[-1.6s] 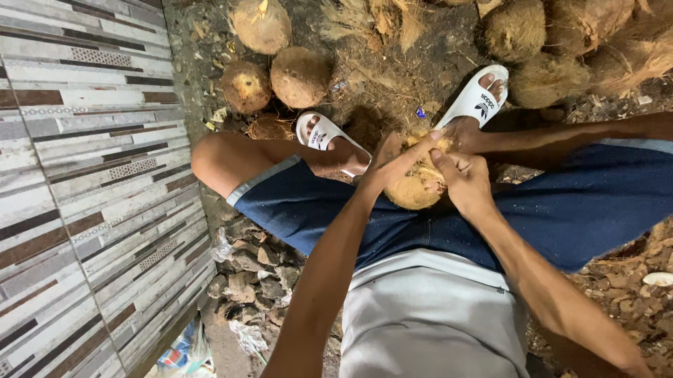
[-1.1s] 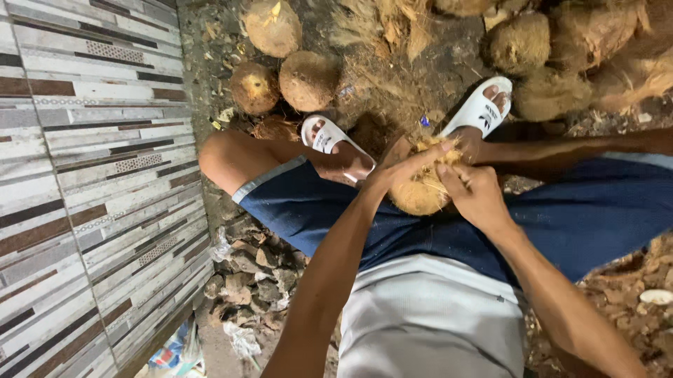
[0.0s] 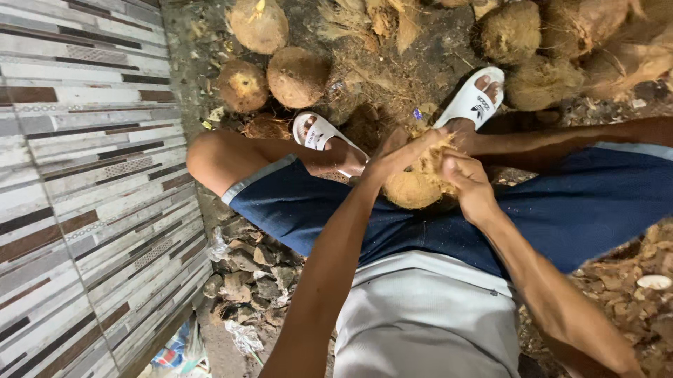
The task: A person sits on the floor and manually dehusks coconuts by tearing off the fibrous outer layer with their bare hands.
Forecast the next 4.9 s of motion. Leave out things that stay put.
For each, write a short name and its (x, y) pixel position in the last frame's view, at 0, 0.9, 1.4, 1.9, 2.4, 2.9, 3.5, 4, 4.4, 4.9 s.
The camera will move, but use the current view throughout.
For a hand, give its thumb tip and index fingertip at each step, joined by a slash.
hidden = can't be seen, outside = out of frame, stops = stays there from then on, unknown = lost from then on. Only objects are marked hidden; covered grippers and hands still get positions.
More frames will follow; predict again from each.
partly husked coconut: (415, 182) (413, 181) (403, 179) (402, 179) (405, 181) (403, 178) (405, 180) (403, 177) stops
left hand: (441, 139)/(417, 160) (424, 144)/(420, 150) (423, 135)/(400, 139) (415, 135)/(396, 141) (421, 137)/(406, 144) (418, 134)/(417, 153) (420, 145)/(412, 158) (426, 136)/(418, 142) (382, 135)/(409, 138) (393, 138)/(395, 146)
right hand: (448, 162)/(446, 189) (426, 163)/(419, 148) (422, 160)/(438, 191) (413, 177)/(422, 201) (415, 183)/(408, 151) (413, 155)/(426, 191) (415, 183)/(417, 172) (423, 162)/(434, 174) (409, 174)/(411, 151) (437, 127)/(443, 158)

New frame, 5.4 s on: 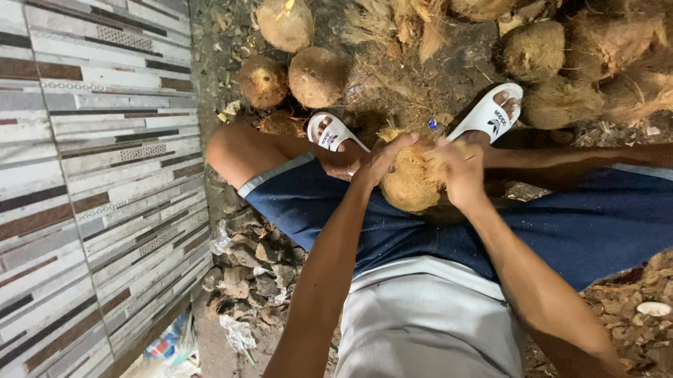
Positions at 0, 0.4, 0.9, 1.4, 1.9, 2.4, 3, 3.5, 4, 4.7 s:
partly husked coconut: (413, 180) (418, 180) (424, 185) (434, 181) (432, 183) (439, 183) (432, 184) (437, 188) (428, 182) (420, 180)
large clump of husk fibre: hidden hidden (468, 183) (490, 188) (460, 181) (463, 178) (471, 188) (442, 171) (461, 160) hidden
left hand: (414, 139)/(411, 150) (429, 150)/(421, 160) (457, 157)/(446, 156) (469, 164)/(449, 143) (460, 156)/(442, 160) (472, 158)/(449, 150) (447, 158)/(427, 150) (411, 157)/(413, 163) (450, 143)/(438, 146) (424, 138)/(423, 145)
right hand: (440, 145)/(446, 173) (440, 146)/(441, 164) (476, 166)/(478, 190) (504, 171)/(502, 207) (469, 161)/(474, 190) (466, 159)/(466, 183) (468, 174)/(479, 201) (438, 183)/(444, 200) (468, 147)/(469, 184) (434, 146)/(435, 177)

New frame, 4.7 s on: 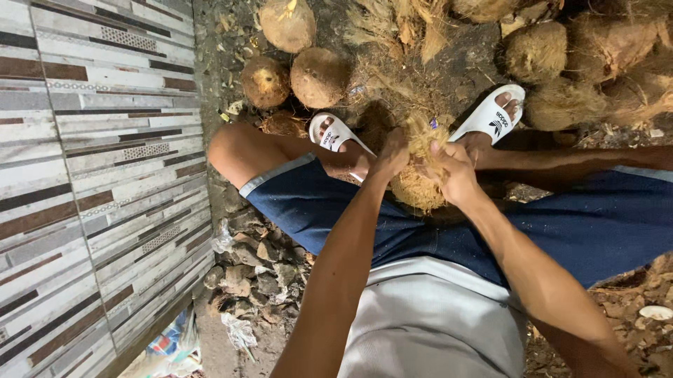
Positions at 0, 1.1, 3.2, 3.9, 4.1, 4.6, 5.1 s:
partly husked coconut: (421, 178) (436, 168) (388, 138) (417, 158) (417, 166) (415, 217) (422, 169)
large clump of husk fibre: hidden hidden (511, 77) (443, 15) outside outside outside
left hand: (425, 136)/(424, 143) (390, 169)/(381, 188) (373, 104)/(376, 107) (421, 122)/(409, 154) (401, 143)/(397, 153) (358, 178)/(362, 184) (422, 159)/(410, 158)
right hand: (435, 143)/(436, 175) (399, 195)/(423, 215) (479, 106)/(491, 82) (437, 37)/(443, 20) outside (383, 19)/outside (418, 42)/(428, 37)

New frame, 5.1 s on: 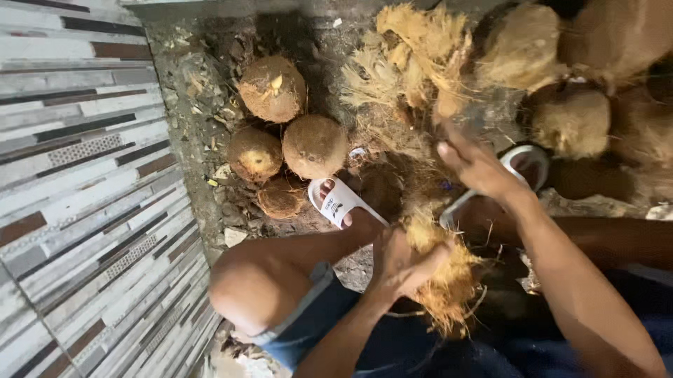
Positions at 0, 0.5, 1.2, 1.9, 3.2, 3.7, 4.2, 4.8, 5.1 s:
partly husked coconut: (440, 275) (447, 304) (456, 319) (473, 327) (458, 337) (461, 345) (470, 335) outside (495, 366)
left hand: (439, 265)/(425, 256) (469, 273)/(438, 256) (434, 264)/(442, 266) (397, 286)/(433, 257) (411, 303)/(422, 265) (446, 341)/(431, 290) (428, 289)/(411, 262) (426, 343)/(454, 301) (447, 322)/(466, 292)
right hand: (433, 150)/(441, 124) (464, 284)/(453, 252) (475, 302)/(469, 299) outside/(546, 360) outside/(544, 375) (550, 376)/(540, 360) outside outside outside

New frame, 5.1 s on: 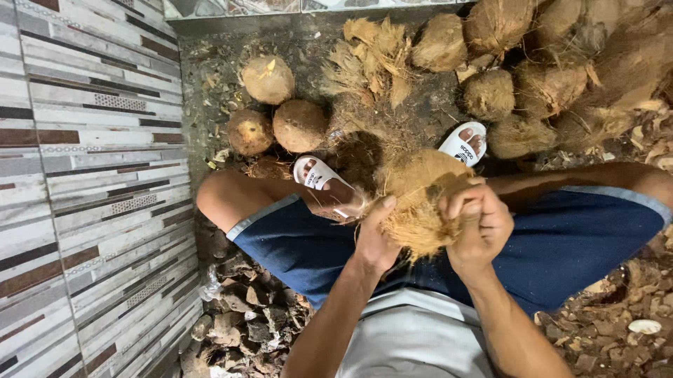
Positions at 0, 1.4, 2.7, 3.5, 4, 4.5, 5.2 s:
partly husked coconut: (423, 203) (417, 217) (407, 211) (410, 205) (414, 211) (405, 203) (417, 219)
left hand: (395, 201)/(412, 190) (362, 194)/(403, 195) (382, 203)/(405, 184) (377, 194)/(403, 184) (375, 204)/(410, 199) (373, 190)/(397, 175) (389, 208)/(412, 198)
right hand: (480, 203)/(451, 222) (483, 230)/(452, 252) (436, 260)/(411, 241) (468, 240)/(436, 238) (462, 237)/(431, 243) (430, 259)/(422, 236) (459, 252)/(434, 255)

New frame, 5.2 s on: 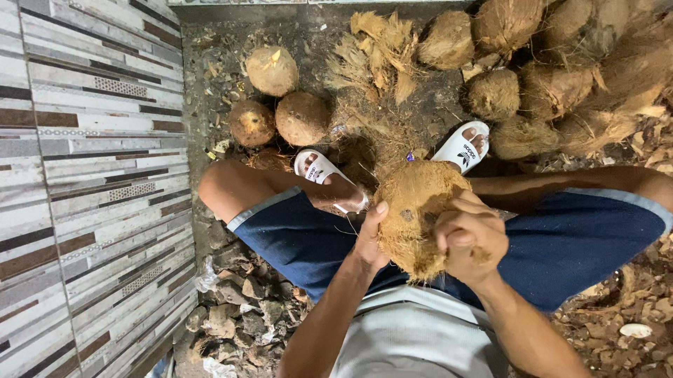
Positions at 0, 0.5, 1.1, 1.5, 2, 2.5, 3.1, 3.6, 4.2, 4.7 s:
partly husked coconut: (421, 215) (416, 207) (419, 209) (406, 205) (388, 208) (357, 197) (363, 189) (369, 196) (382, 257) (384, 266)
small tuft of husk fibre: (475, 252) (457, 244) (467, 221) (450, 216) (566, 183) (615, 169) (445, 146) (419, 133) (399, 32) (402, 35)
left hand: (392, 204)/(414, 195) (389, 198)/(408, 184) (378, 200)/(413, 190) (372, 197)/(400, 184) (345, 203)/(389, 187) (306, 190)/(351, 173) (322, 170)/(343, 166) (331, 186)/(358, 185) (347, 215)/(343, 207) (334, 223)/(352, 228)
right hand: (466, 249)/(438, 252) (433, 268)/(434, 238) (503, 194)/(473, 207) (470, 216)/(431, 219) (626, 137)/(571, 187) (664, 140)/(630, 173) (438, 131)/(442, 127) (413, 127)/(413, 129) (394, 27)/(410, 22) (368, 60)/(398, 37)

